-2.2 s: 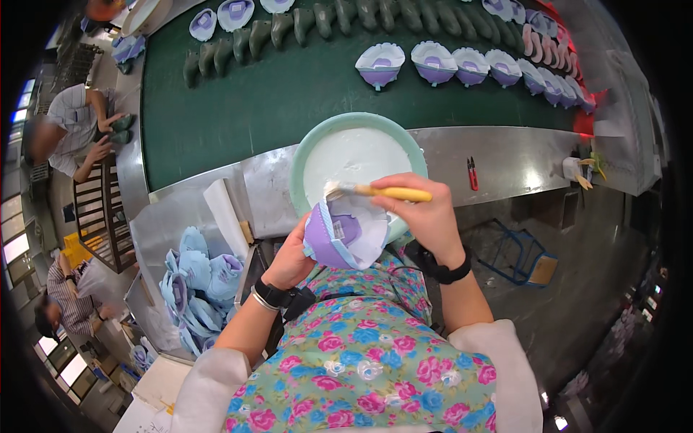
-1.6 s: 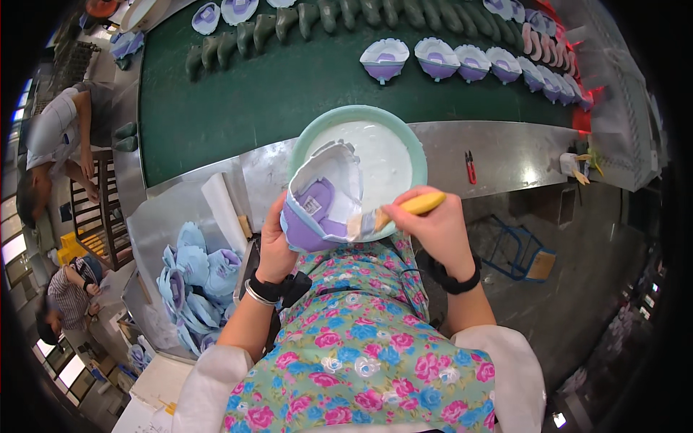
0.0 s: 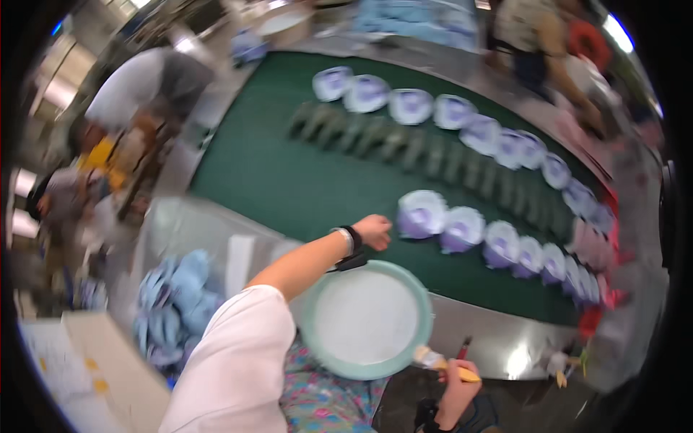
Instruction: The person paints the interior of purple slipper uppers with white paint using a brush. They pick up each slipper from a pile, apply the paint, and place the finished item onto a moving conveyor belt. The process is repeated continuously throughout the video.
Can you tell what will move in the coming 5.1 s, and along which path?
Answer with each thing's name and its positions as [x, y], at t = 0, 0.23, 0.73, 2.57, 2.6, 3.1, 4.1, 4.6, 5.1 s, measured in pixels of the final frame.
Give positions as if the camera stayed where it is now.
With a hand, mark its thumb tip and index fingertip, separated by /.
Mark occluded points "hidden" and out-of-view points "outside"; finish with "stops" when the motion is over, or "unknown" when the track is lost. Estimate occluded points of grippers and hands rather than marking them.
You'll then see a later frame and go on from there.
yellow-handled paintbrush: [446, 366] [452, 346] [383, 319] [238, 344] [243, 347] [382, 344] [378, 355] [378, 352] [352, 345]
purple and blue slipper upper: hidden hidden [201, 313] [262, 287] [266, 290] [251, 377] [317, 325] [308, 313] [310, 347]
left hand: [392, 228]/[392, 227] [273, 248]/[272, 238] [197, 320]/[187, 304] [239, 319]/[233, 273] [241, 321]/[233, 276] [234, 378]/[256, 369] [296, 331]/[304, 303] [283, 313]/[291, 293] [305, 340]/[320, 331]
right hand: [452, 362]/[452, 365] [460, 338]/[457, 341] [380, 292]/[379, 301] [229, 343]/[221, 318] [233, 346]/[224, 320] [378, 342]/[386, 339] [374, 349]/[377, 353] [375, 350]/[382, 349] [347, 345]/[351, 340]

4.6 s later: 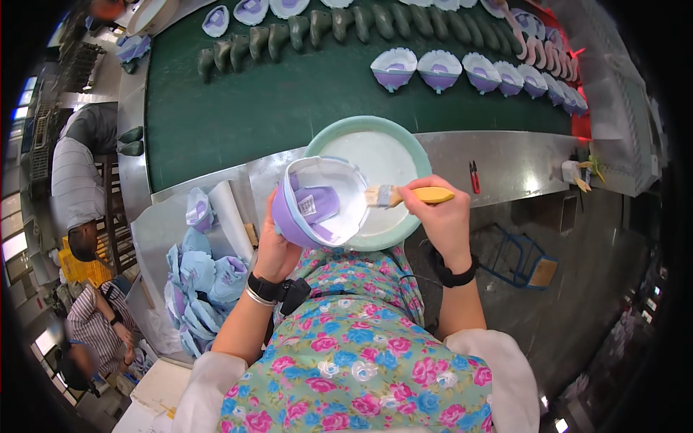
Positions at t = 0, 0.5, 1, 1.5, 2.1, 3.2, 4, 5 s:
yellow-handled paintbrush: [408, 196] [378, 195] [474, 179] [465, 177] [366, 159] [295, 267] [374, 188] [359, 216]
purple and blue slipper upper: [319, 204] [341, 240] [337, 90] [367, 82] stops
purple and blue slipper upper: [199, 210] [199, 210] [199, 210] [199, 210] [215, 209] [250, 247] [304, 236] [291, 207]
left hand: [295, 214]/[292, 192] [332, 232]/[341, 216] [329, 101]/[314, 92] [344, 108]/[341, 112] [214, 215]/[208, 217] [253, 255]/[244, 220] [285, 249]/[285, 225] [276, 223]/[270, 197]
right hand: [405, 194]/[410, 192] [373, 198]/[374, 190] [480, 169]/[478, 177] [471, 170]/[471, 175] [347, 160]/[346, 163] [283, 271]/[271, 256] [369, 194]/[371, 184] [350, 217]/[357, 213]

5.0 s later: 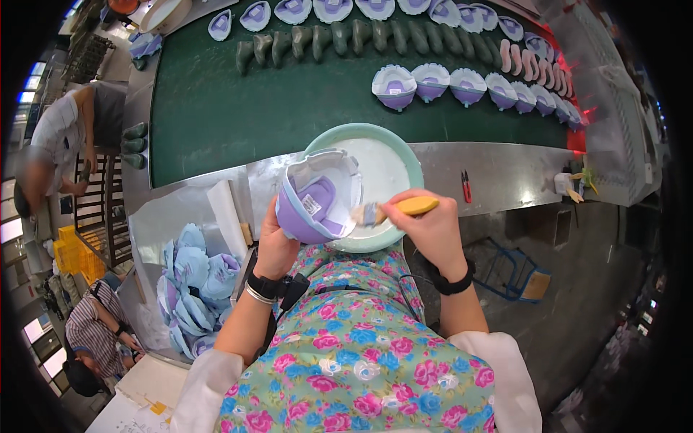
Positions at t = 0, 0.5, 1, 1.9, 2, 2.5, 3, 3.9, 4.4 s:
yellow-handled paintbrush: [396, 209] [325, 208] [457, 189] [399, 140] [366, 146] [228, 211] [264, 258] [360, 198] [329, 206]
purple and blue slipper upper: [318, 198] [333, 248] [326, 126] [353, 88] stops
purple and blue slipper upper: hidden hidden hidden [188, 270] [192, 266] [168, 244] [216, 215] [275, 278] [303, 236]
left hand: [298, 215]/[294, 187] [315, 216]/[335, 218] [312, 141]/[315, 127] [209, 261]/[188, 252] [216, 269]/[193, 254] [159, 253]/[156, 238] [192, 215]/[204, 174] [271, 287]/[276, 257] [284, 232]/[296, 218]
right hand: [387, 209]/[394, 207] [327, 217]/[321, 205] [457, 181]/[458, 188] [394, 114]/[386, 122] [358, 122]/[353, 132] [222, 201]/[206, 197] [261, 259]/[250, 246] [355, 199]/[360, 194] [332, 214]/[333, 201]

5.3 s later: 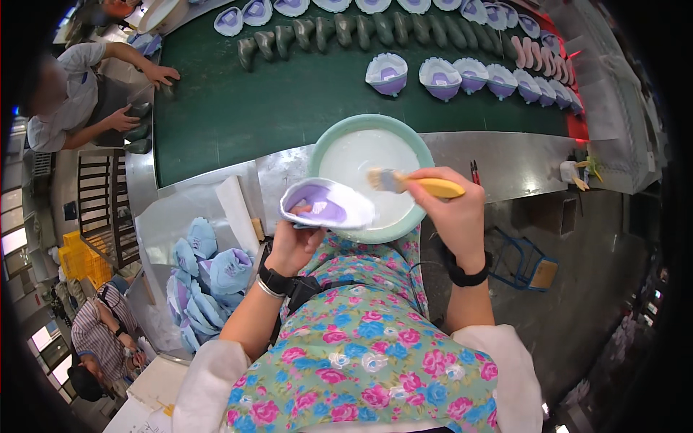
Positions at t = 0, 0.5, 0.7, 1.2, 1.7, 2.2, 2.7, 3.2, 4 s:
yellow-handled paintbrush: [416, 184] [429, 203] [473, 175] [471, 172] [476, 174] [466, 167] [460, 142] [314, 155] [273, 229]
purple and blue slipper upper: [387, 75] [387, 75] [387, 75] [387, 75] [401, 72] [413, 73] stops
purple and blue slipper upper: [326, 206] [355, 216] [337, 115] [338, 81] [337, 79] [358, 76] [373, 72] stops
purple and blue slipper upper: hidden hidden hidden hidden hidden hidden [208, 279] [209, 269] [198, 208]
left hand: [303, 204]/[317, 208] [333, 200]/[338, 202] [314, 123]/[319, 117] [349, 106]/[349, 107] [392, 88]/[380, 89] [348, 84]/[338, 86] [282, 132]/[280, 124] [226, 262]/[212, 266] [241, 244]/[229, 192]
right hand: [408, 188]/[410, 180] [429, 195]/[432, 201] [479, 166]/[476, 172] [475, 164]/[474, 169] [480, 168]/[479, 172] [471, 161]/[470, 165] [464, 129]/[463, 131] [297, 136]/[295, 136] [260, 254]/[251, 227]

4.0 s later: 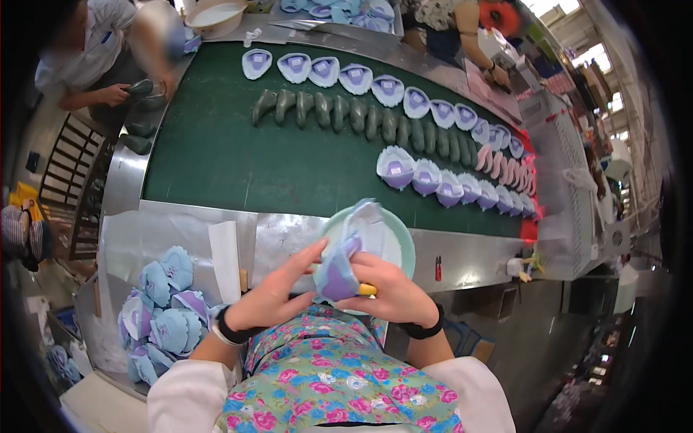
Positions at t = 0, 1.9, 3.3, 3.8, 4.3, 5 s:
yellow-handled paintbrush: [365, 289] [376, 275] [404, 279] [381, 275] [442, 277] [450, 236]
purple and blue slipper upper: [342, 258] [317, 333] [334, 262] [342, 302] [364, 163] [379, 166]
left hand: [310, 297]/[326, 246] [292, 342]/[299, 314] [298, 256]/[304, 245] [330, 287]/[339, 293] [352, 169]/[346, 157] [215, 294]/[196, 290]
right hand: [342, 309]/[340, 284] [375, 274]/[379, 270] [401, 280]/[405, 277] [380, 278]/[379, 273] [448, 271]/[445, 276] [439, 222]/[433, 226]

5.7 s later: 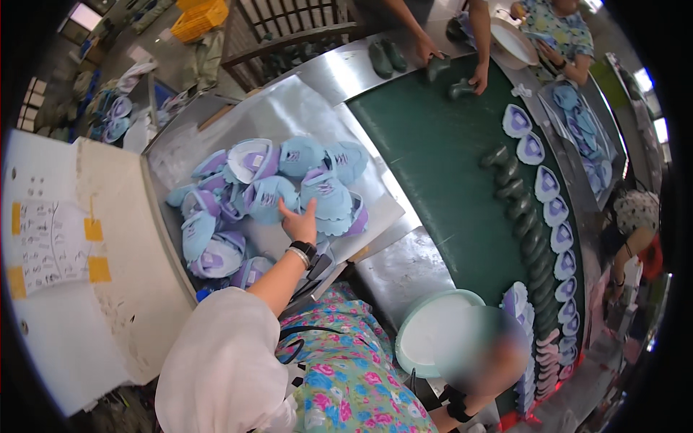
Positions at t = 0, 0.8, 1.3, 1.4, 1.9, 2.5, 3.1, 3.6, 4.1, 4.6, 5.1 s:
yellow-handled paintbrush: [515, 366] [494, 376] [494, 371] [491, 375] [476, 369] [464, 378] [449, 352] [458, 370] [458, 377] [471, 372] [464, 392]
purple and blue slipper upper: hidden [311, 248] [348, 214] [374, 209] [488, 341] [410, 379] [430, 338] [449, 355] [464, 350] [439, 373] [509, 294]
bunch of purple and blue slipper uppers: [325, 197] [405, 162] stops
left hand: [314, 200]/[281, 198] [331, 184]/[320, 167] [331, 213]/[326, 202] [354, 213]/[348, 196] [435, 342]/[462, 327] [374, 366]/[391, 361] [402, 315]/[411, 295] [420, 328]/[434, 308] [430, 316]/[445, 298] [430, 336]/[433, 344] [496, 277]/[501, 263]
right hand: [518, 348]/[503, 345] [518, 367]/[502, 367] [512, 360]/[498, 361] [507, 363]/[496, 361] [461, 353]/[477, 344] [467, 372]/[470, 370] [445, 354]/[452, 351] [461, 368]/[459, 369] [461, 375]/[460, 375] [467, 374]/[471, 371] [471, 394]/[466, 394]

